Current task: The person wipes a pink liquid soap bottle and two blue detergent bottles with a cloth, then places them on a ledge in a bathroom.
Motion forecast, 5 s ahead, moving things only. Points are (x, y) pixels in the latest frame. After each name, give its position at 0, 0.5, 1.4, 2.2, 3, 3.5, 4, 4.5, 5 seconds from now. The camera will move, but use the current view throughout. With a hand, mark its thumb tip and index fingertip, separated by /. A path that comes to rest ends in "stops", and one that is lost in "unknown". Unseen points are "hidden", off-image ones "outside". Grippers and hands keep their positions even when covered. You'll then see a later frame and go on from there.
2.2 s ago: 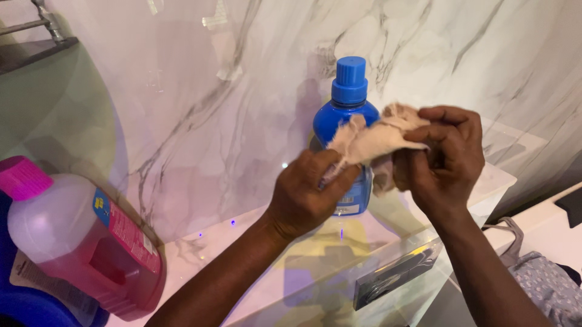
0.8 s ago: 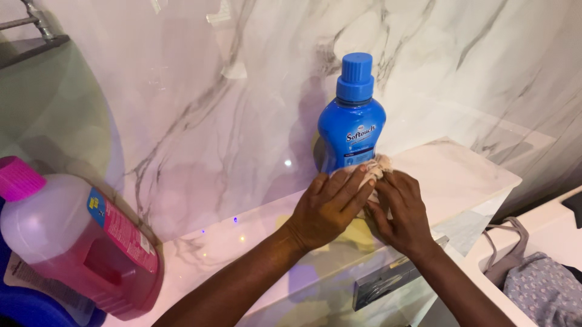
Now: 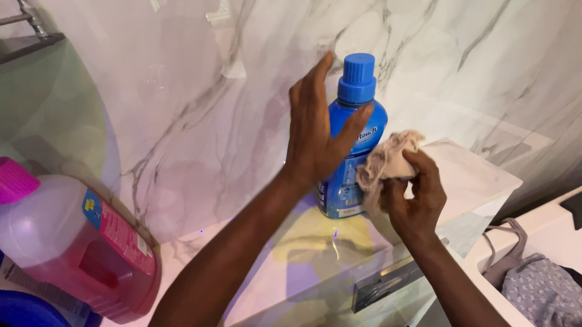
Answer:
beige cloth: (387, 163) (361, 153) (367, 184) (368, 134) (383, 134) (357, 157) (360, 143) (360, 147) (381, 123)
left hand: (367, 115)/(327, 60) (376, 96)/(374, 88) (370, 95)/(369, 87) (326, 64)/(370, 80) (339, 70)/(361, 72) (342, 75)/(367, 76) stops
right hand: (394, 178)/(408, 151) (340, 183)/(357, 150) (369, 204)/(367, 183) (346, 172)/(332, 156) (383, 153)/(387, 129) (346, 185)/(338, 166) (338, 177)/(326, 162) (350, 179)/(339, 165) (394, 137)/(396, 107)

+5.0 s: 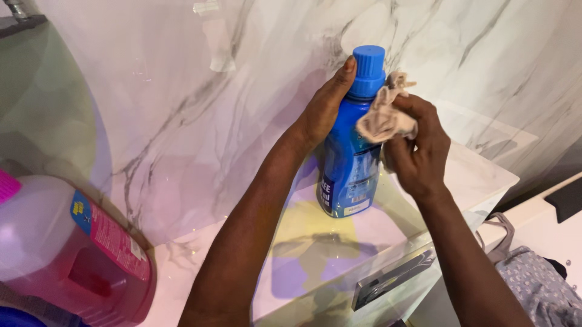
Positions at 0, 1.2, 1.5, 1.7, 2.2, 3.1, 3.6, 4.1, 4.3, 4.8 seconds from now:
beige cloth: (386, 116) (370, 128) (366, 126) (363, 137) (351, 172) (353, 180) (356, 154) (350, 182) (350, 193) (351, 203)
left hand: (348, 61)/(372, 65) (343, 65)/(369, 66) (342, 61)/(373, 74) (341, 63)/(372, 74) (344, 66)/(361, 60) (343, 62)/(358, 57) (344, 65)/(354, 59) (340, 67)/(352, 59) (366, 84)/(366, 82) (379, 78)/(370, 73)
right hand: (398, 130)/(402, 100) (377, 144)/(378, 118) (364, 150)/(356, 130) (354, 165)/(343, 150) (349, 195)/(339, 184) (370, 199)/(357, 183) (373, 173)/(362, 151) (365, 202)/(353, 183) (361, 212)/(353, 193) (359, 221)/(347, 203)

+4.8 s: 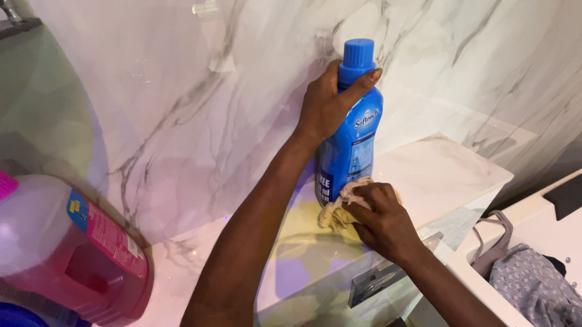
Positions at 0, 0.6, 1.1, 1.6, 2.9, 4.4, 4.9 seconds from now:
beige cloth: (348, 203) (358, 198) (347, 181) (361, 149) (366, 136) (353, 68) (374, 45)
blue Softouch detergent bottle: (351, 134) (349, 135) (360, 136) (363, 136) (361, 152) (363, 147) (364, 138)
left hand: (374, 77)/(366, 72) (372, 78)/(365, 74) (382, 78)/(360, 71) (401, 95)/(377, 87) (358, 85)/(365, 77) (356, 98)/(359, 95) (358, 82)/(365, 78)
right hand: (356, 221)/(344, 204) (369, 209)/(360, 191) (365, 196)/(353, 177) (370, 161)/(368, 147) (373, 150)/(374, 129) (366, 72)/(368, 58) (391, 31)/(380, 44)

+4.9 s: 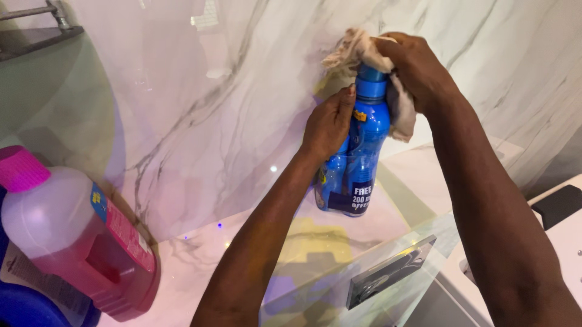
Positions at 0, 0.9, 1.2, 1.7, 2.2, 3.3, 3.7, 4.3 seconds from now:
beige cloth: (366, 56) (355, 72) (362, 78) (356, 69) (359, 64) (366, 128) (358, 171) (358, 111)
blue Softouch detergent bottle: (359, 141) (359, 145) (359, 147) (358, 146) (355, 150) (352, 152) (359, 140) (352, 147)
left hand: (352, 89)/(358, 86) (350, 94)/(350, 105) (347, 96)/(349, 103) (344, 96)/(344, 108) (344, 98)/(345, 106) (344, 101)/(355, 94) (341, 108)/(351, 98) (342, 106)/(353, 94)
right hand: (379, 44)/(370, 56) (356, 72)/(359, 59) (364, 81)/(363, 63) (351, 74)/(360, 57) (358, 76)/(387, 50) (367, 148)/(371, 135) (356, 189)/(356, 172) (361, 130)/(368, 114)

